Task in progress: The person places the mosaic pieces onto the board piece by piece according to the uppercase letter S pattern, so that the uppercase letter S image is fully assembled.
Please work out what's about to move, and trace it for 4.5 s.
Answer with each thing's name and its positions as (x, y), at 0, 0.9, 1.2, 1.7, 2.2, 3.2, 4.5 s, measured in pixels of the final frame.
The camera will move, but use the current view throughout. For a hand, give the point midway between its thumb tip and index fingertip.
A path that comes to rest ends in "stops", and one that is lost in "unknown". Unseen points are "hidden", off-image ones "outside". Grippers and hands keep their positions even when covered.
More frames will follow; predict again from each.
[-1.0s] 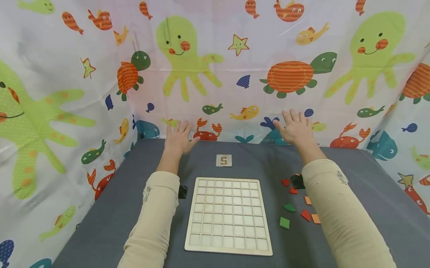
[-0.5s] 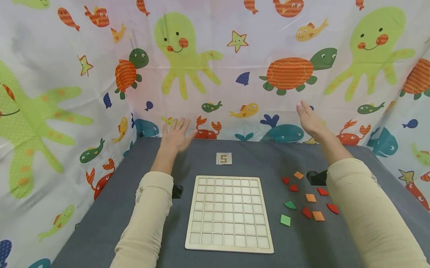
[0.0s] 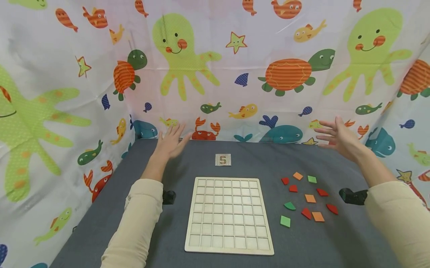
red quarter-circle mosaic piece: (322, 192) (322, 192) (322, 192) (322, 192) (322, 192) (320, 190) (314, 188)
left hand: (190, 129) (194, 154) (201, 163) (206, 178) (202, 182) unknown
right hand: (326, 119) (337, 148) (334, 158) (327, 167) (320, 180) (318, 185) (312, 184)

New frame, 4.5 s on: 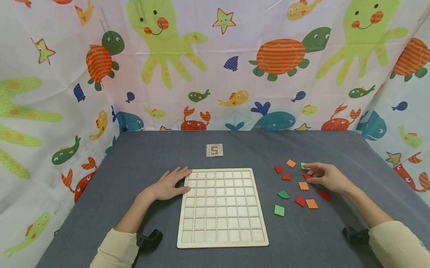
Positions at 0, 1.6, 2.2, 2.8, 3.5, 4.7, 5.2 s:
red quarter-circle mosaic piece: (308, 176) (302, 171) (290, 169) (275, 169) (257, 172) (237, 175) (231, 178)
right hand: (306, 173) (300, 170) (290, 169) (275, 169) (258, 171) (238, 175) (233, 178)

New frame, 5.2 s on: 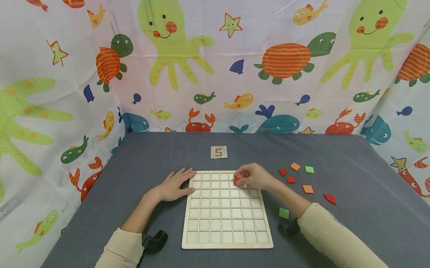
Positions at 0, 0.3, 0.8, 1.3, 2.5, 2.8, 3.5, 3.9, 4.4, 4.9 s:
right hand: (237, 180) (236, 181) (235, 182) (234, 183) (260, 159) (270, 159) (292, 164) (298, 166) (302, 172) (303, 182)

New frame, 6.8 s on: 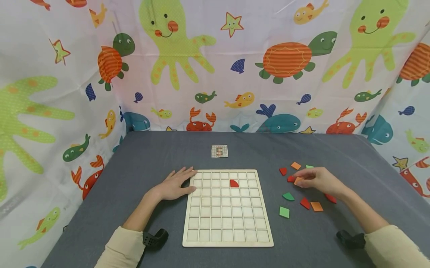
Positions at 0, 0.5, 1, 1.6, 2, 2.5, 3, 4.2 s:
orange square mosaic piece: (298, 182) (284, 179) (271, 178) (257, 177) (249, 177) (236, 178) (230, 178) (224, 182)
right hand: (295, 179) (281, 176) (269, 177) (256, 175) (249, 176) (237, 177) (229, 177) (222, 180)

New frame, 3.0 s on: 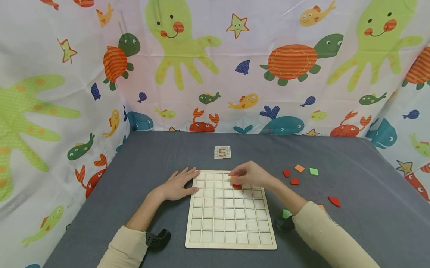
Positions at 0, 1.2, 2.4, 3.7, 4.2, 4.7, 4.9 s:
right hand: (233, 179) (225, 181) (226, 180) (227, 181) (229, 175) (241, 165) (247, 162)

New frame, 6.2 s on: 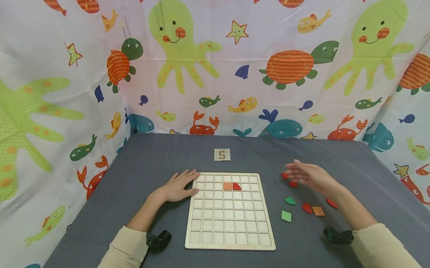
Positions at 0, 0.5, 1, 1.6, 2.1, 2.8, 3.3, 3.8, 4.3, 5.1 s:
red quarter-circle mosaic piece: (331, 203) (331, 203) (331, 203) (331, 203) (332, 202) (333, 196) (320, 188) (306, 181) (286, 180) (260, 180)
right hand: (291, 164) (308, 163) (323, 174) (325, 191) (328, 198) (327, 196) (316, 188) (303, 182) (285, 180) (260, 178)

